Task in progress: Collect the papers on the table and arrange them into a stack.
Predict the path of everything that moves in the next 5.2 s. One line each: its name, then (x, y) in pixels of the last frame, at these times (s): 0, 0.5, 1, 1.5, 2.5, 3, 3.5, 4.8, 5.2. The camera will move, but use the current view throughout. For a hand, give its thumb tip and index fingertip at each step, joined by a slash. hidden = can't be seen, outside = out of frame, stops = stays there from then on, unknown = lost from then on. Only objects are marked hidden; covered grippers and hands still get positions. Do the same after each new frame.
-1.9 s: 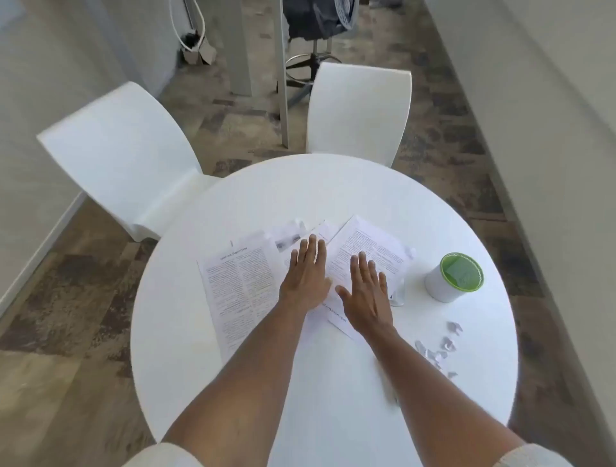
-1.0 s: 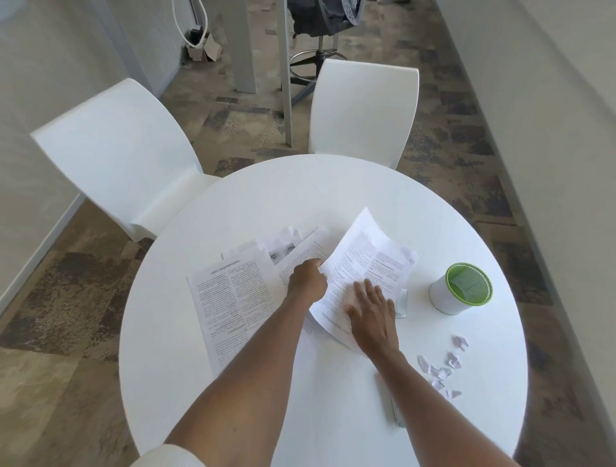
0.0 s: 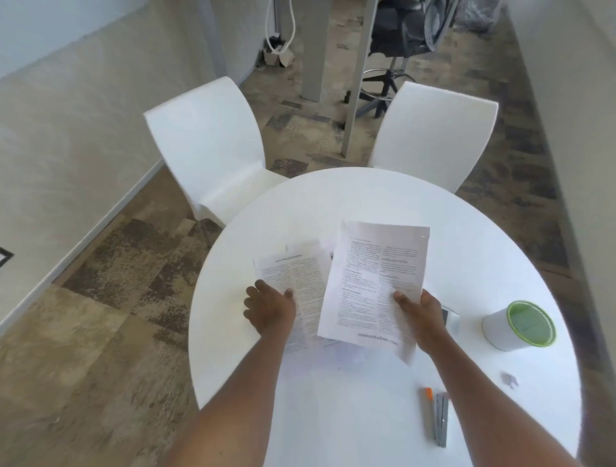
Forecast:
printed paper stack with website footer: (375, 286) (355, 301) (340, 308) (331, 307) (369, 311) (425, 317) (415, 328) (364, 304) (364, 301)
printed text sheet with heading: (298, 294) (290, 302) (285, 303) hidden hidden hidden hidden hidden hidden
left hand: (290, 292)/(265, 293) (279, 304)/(261, 294) (283, 280)/(286, 288) (304, 290)/(304, 283) (339, 292)/(336, 271) (346, 284)/(339, 269) (353, 291)/(336, 272) (360, 291)/(359, 271) (348, 285)/(351, 268)
right hand: (394, 294)/(394, 291) (377, 303)/(378, 298) (359, 308)/(360, 302) (352, 303)/(352, 300) (395, 310)/(394, 298) (450, 320)/(453, 317) (443, 333)/(444, 325) (406, 305)/(405, 312) (393, 299)/(372, 300)

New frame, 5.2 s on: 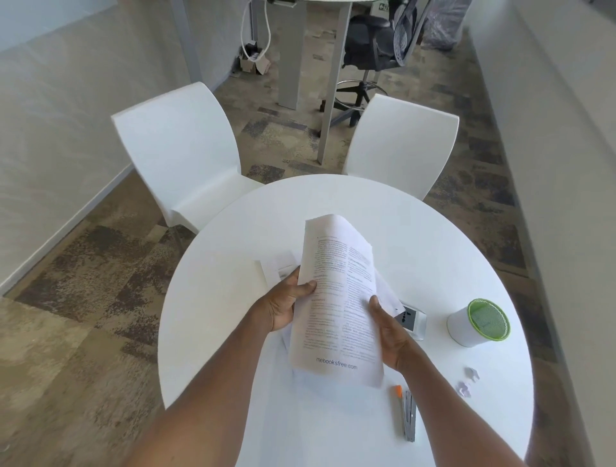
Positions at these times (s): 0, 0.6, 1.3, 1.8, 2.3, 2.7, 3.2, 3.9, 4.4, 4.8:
printed paper stack with website footer: (337, 303) (361, 307) (391, 315) (390, 313) (343, 320) (326, 307) (325, 307) (404, 315) (393, 326) (374, 316)
printed sheet with photos: (279, 272) (279, 272) (310, 296) (311, 298) hidden hidden hidden hidden hidden hidden
printed text sheet: (388, 296) (388, 296) (388, 296) (388, 296) (388, 296) (388, 296) (388, 296) (388, 296) (399, 257) (402, 233)
left hand: (321, 288)/(324, 271) (327, 293)/(328, 282) (295, 298)/(265, 299) (286, 286)/(276, 287) (301, 280)/(308, 285) (305, 283)/(306, 275) (301, 277)/(303, 270) (331, 284)/(322, 265) (344, 291)/(327, 272) (324, 269)/(322, 276)
right hand: (364, 301)/(345, 302) (379, 307)/(381, 299) (410, 319)/(407, 310) (410, 317)/(405, 308) (363, 319)/(359, 307) (364, 290)/(353, 297) (368, 278)/(342, 286) (424, 323)/(423, 312) (413, 334)/(410, 324) (392, 326)/(389, 316)

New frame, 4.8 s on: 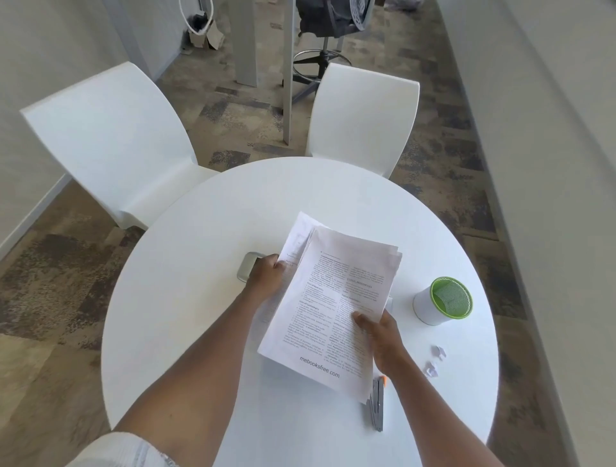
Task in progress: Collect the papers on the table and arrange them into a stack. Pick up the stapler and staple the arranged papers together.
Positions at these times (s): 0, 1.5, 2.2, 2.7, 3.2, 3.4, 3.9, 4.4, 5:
printed paper stack with website footer: (334, 308) (301, 257) (301, 270) (304, 275) (302, 277) (297, 290) (298, 287) (312, 250) (301, 276)
left hand: (280, 264)/(276, 273) (262, 256)/(263, 249) (265, 277)/(262, 261) (269, 256)/(259, 237) (267, 256)/(256, 249) (268, 264)/(257, 254) (264, 254)/(254, 255) (262, 264)/(261, 260) (271, 292)/(261, 269)
right hand: (352, 317)/(350, 306) (327, 275)/(331, 284) (326, 288)/(328, 284) (328, 280)/(338, 270) (328, 280)/(332, 274) (323, 292)/(328, 286) (330, 280)/(334, 274) (331, 274)/(339, 274) (326, 296)/(329, 295)

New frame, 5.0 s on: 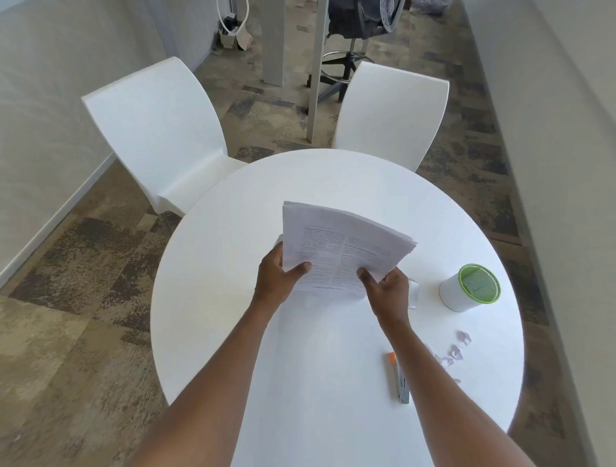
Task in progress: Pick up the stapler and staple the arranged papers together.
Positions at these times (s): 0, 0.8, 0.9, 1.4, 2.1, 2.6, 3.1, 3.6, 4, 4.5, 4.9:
printed paper stack with website footer: (339, 250) (327, 237) (316, 218) (334, 216) (336, 239) (321, 262) (321, 264) (327, 263) (328, 266) (346, 255) (347, 256)
left hand: (311, 264)/(301, 243) (294, 233)/(292, 231) (290, 229)/(288, 230) (299, 235)/(294, 224) (281, 257)/(279, 247) (266, 280)/(267, 282) (267, 286)/(266, 295) (266, 278)/(264, 275) (271, 277)/(268, 274) (280, 249)/(263, 237) (308, 258)/(308, 258)
right hand: (361, 271)/(365, 270) (363, 260)/(382, 251) (360, 267)/(374, 260) (373, 264)/(373, 262) (382, 272)/(383, 282) (361, 294)/(363, 305) (360, 300)/(361, 315) (366, 298)/(364, 313) (370, 300)/(368, 311) (380, 300)/(375, 293) (371, 311)/(367, 304)

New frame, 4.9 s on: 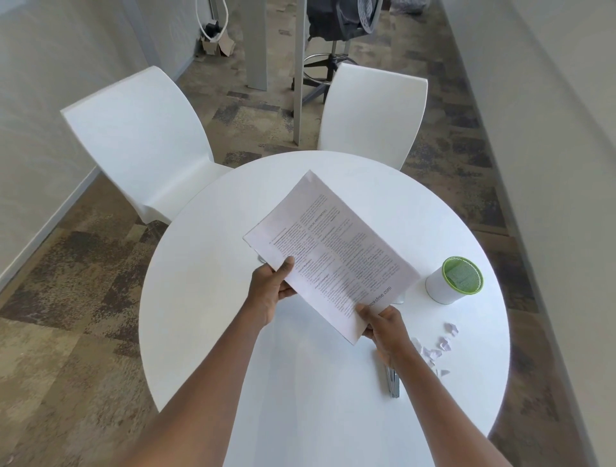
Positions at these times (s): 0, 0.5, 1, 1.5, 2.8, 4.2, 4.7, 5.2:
printed paper stack with website footer: (332, 255) (320, 259) (346, 257) (365, 244) (391, 243) (363, 275) (369, 278) (372, 281)
grey and orange stapler: (393, 379) (393, 379) (393, 379) (393, 379) (360, 343) (285, 240) (296, 237) (301, 241)
left hand: (293, 259)/(294, 260) (290, 257)/(289, 254) (313, 250)/(309, 243) (300, 243)/(313, 251) (349, 339)/(346, 342) (282, 228)/(290, 241) (292, 230)/(295, 239) (293, 234)/(296, 243)
right hand: (358, 309)/(354, 302) (380, 279)/(371, 274) (364, 243)/(366, 238) (382, 233)/(384, 227) (410, 235)/(413, 231) (375, 258)/(375, 251) (382, 261)/(381, 253) (384, 263)/(383, 255)

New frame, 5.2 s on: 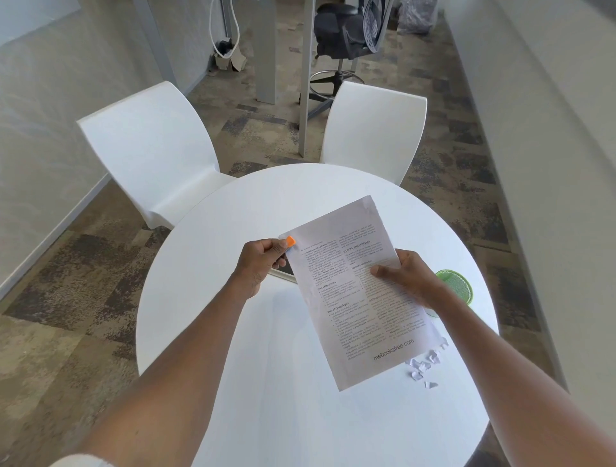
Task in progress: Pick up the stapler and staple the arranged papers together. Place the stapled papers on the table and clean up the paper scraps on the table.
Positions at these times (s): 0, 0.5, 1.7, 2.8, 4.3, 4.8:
printed paper stack with website footer: (360, 291) (364, 292) (394, 259) (364, 288) (310, 233) (319, 260)
grey and orange stapler: (284, 248) (284, 255) (357, 347) hidden (349, 364) (349, 364)
left hand: (286, 243)/(289, 251) (289, 241)/(295, 253) (360, 349)/(343, 350) (299, 227)/(294, 226) (300, 162)/(292, 165) (303, 173)/(300, 185)
right hand: (372, 273)/(372, 266) (379, 275)/(380, 267) (412, 250)/(413, 245) (381, 270)/(380, 266) (326, 183)/(323, 183) (321, 189)/(323, 190)

